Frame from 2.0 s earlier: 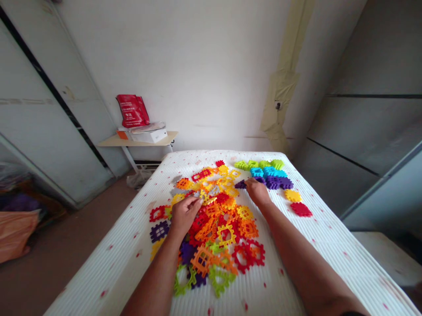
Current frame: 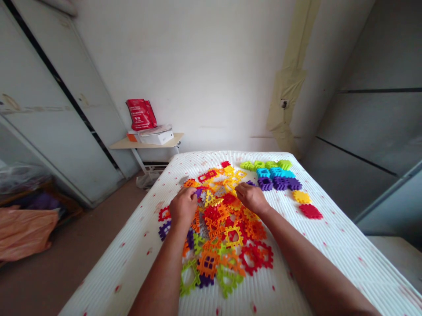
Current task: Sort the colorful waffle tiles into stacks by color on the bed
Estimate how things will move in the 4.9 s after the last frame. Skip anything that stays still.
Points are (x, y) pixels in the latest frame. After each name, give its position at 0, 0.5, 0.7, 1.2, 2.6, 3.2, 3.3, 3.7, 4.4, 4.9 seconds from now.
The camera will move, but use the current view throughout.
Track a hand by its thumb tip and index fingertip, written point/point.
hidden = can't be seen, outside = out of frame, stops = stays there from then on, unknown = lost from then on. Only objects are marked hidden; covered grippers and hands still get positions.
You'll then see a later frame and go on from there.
solid purple square tile: (199, 192) (201, 199) (201, 192) (219, 195) (297, 181) (296, 181) stops
left hand: (194, 194)/(197, 191) (194, 196)/(200, 197) (194, 194)/(199, 194) (210, 200)/(216, 200) (206, 197)/(209, 195) (207, 197)/(209, 195) (207, 197)/(210, 195) (205, 197)/(209, 195) (178, 220)/(179, 219) (187, 223)/(187, 222)
right hand: (238, 191)/(237, 194) (238, 191)/(237, 195) (238, 192)/(237, 194) (220, 205)/(219, 192) (306, 184)/(298, 173) (304, 183)/(300, 177) (304, 183)/(300, 177) (298, 182)/(297, 177) (295, 174)/(299, 169) (297, 167)/(297, 162)

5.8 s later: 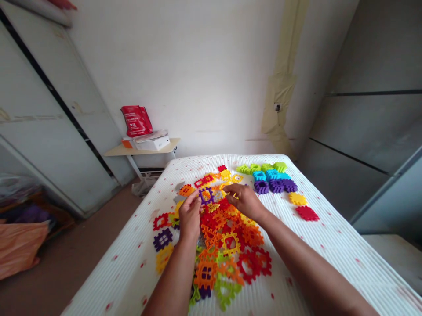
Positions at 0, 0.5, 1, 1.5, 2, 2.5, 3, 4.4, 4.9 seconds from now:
purple tile with round hole: (206, 196) (212, 199) (216, 203) (213, 204) (212, 199) (241, 180) (261, 184) stops
left hand: (202, 197)/(199, 190) (205, 200)/(204, 194) (208, 203)/(206, 198) (206, 202)/(203, 202) (206, 201)/(202, 201) (204, 200)/(200, 196) (203, 200)/(200, 198) (187, 200)/(186, 198) (158, 239)/(157, 237)
right hand: (227, 196)/(222, 193) (220, 203)/(218, 204) (226, 200)/(219, 200) (226, 197)/(221, 195) (216, 207)/(216, 197) (240, 185)/(245, 178) (261, 185)/(267, 182) (261, 180)/(266, 178) (263, 176)/(266, 174)

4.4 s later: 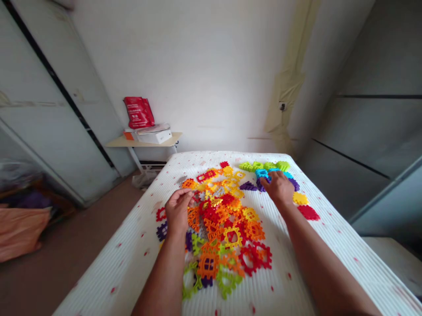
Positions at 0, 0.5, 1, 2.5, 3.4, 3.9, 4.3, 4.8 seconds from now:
purple window tile: (163, 231) (164, 231) (165, 227) (229, 194) (279, 182) (278, 182) stops
left hand: (191, 194)/(189, 192) (160, 230)/(159, 228) (160, 222)/(156, 222) (208, 203)/(212, 198) (204, 201)/(206, 198) (204, 201)/(206, 198) (192, 200)/(194, 197) (183, 241)/(183, 238)
right hand: (264, 178)/(268, 176) (266, 174)/(269, 173) (271, 172)/(271, 172) (238, 199)/(231, 184) (282, 186)/(280, 177) (284, 185)/(278, 177) (280, 179)/(276, 171) (271, 180)/(269, 174)

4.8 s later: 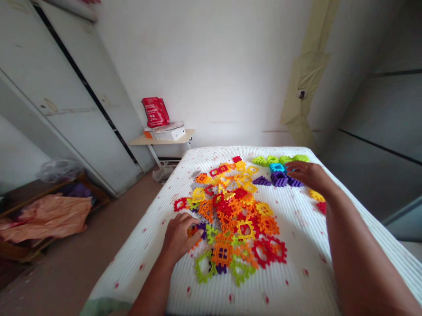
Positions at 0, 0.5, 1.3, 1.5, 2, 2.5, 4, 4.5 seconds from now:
purple window tile: (202, 230) (204, 229) (203, 231) (201, 224) (201, 203) (231, 187) (228, 191) (277, 161)
left hand: (200, 229)/(199, 226) (200, 224)/(201, 222) (196, 224)/(199, 226) (196, 219)/(199, 216) (198, 199)/(202, 192) (223, 189)/(226, 189) (222, 190)/(218, 188) (215, 188)/(213, 185)
right hand: (288, 173)/(285, 168) (289, 172)/(285, 168) (292, 172)/(287, 167) (291, 171)/(287, 167) (285, 173)/(280, 169) (254, 184)/(252, 182) (231, 200)/(232, 188) (275, 168)/(279, 162)

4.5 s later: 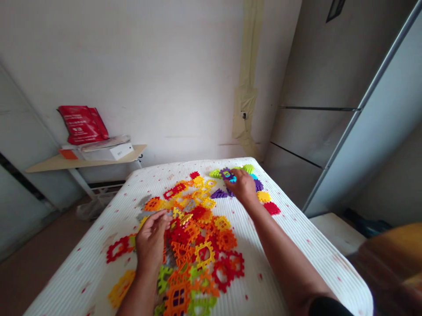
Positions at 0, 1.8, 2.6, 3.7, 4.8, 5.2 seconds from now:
purple window tile: (228, 175) (245, 186) stops
purple window tile: hidden (139, 251) hidden (143, 251) (166, 226) (170, 224)
left hand: (166, 216)/(165, 211) (127, 255)/(133, 254) (140, 252)/(146, 238) (138, 256)/(144, 253) (157, 229)/(152, 222) (164, 231)/(156, 218)
right hand: (227, 181)/(230, 175) (245, 175)/(248, 174) (245, 175)/(247, 174) (245, 175)/(246, 174) (175, 238)/(175, 216) (180, 230)/(176, 223)

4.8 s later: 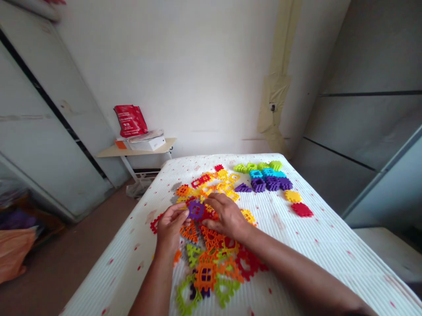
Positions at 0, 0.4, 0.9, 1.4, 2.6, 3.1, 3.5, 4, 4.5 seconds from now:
purple window tile: (196, 210) (200, 208) (198, 210) (200, 208) (272, 181) stops
solid purple square tile: (203, 292) (203, 292) (203, 292) (203, 292) (203, 292) (203, 292) (203, 292) (202, 287) (200, 275)
orange window tile: (206, 275) (206, 275) (206, 275) (206, 275) (206, 275) (206, 275) (206, 275) (205, 273) (204, 260)
red square tile with hole: (246, 265) (246, 265) (246, 265) (246, 265) (246, 265) (246, 265) (246, 265) (246, 264) (238, 250)
left hand: (188, 210)/(184, 205) (195, 214)/(187, 202) (198, 214)/(190, 208) (200, 215)/(191, 211) (193, 213)/(186, 203) (194, 213)/(186, 203) (191, 236)/(192, 235) (192, 291)/(206, 266) (199, 277)/(208, 256)
right hand: (204, 221)/(203, 202) (208, 215)/(204, 208) (208, 215)/(204, 213) (202, 223)/(205, 211) (273, 180)/(278, 180) (272, 180)/(278, 180) (258, 180)/(258, 178) (257, 264)/(234, 227) (237, 248)/(232, 219)

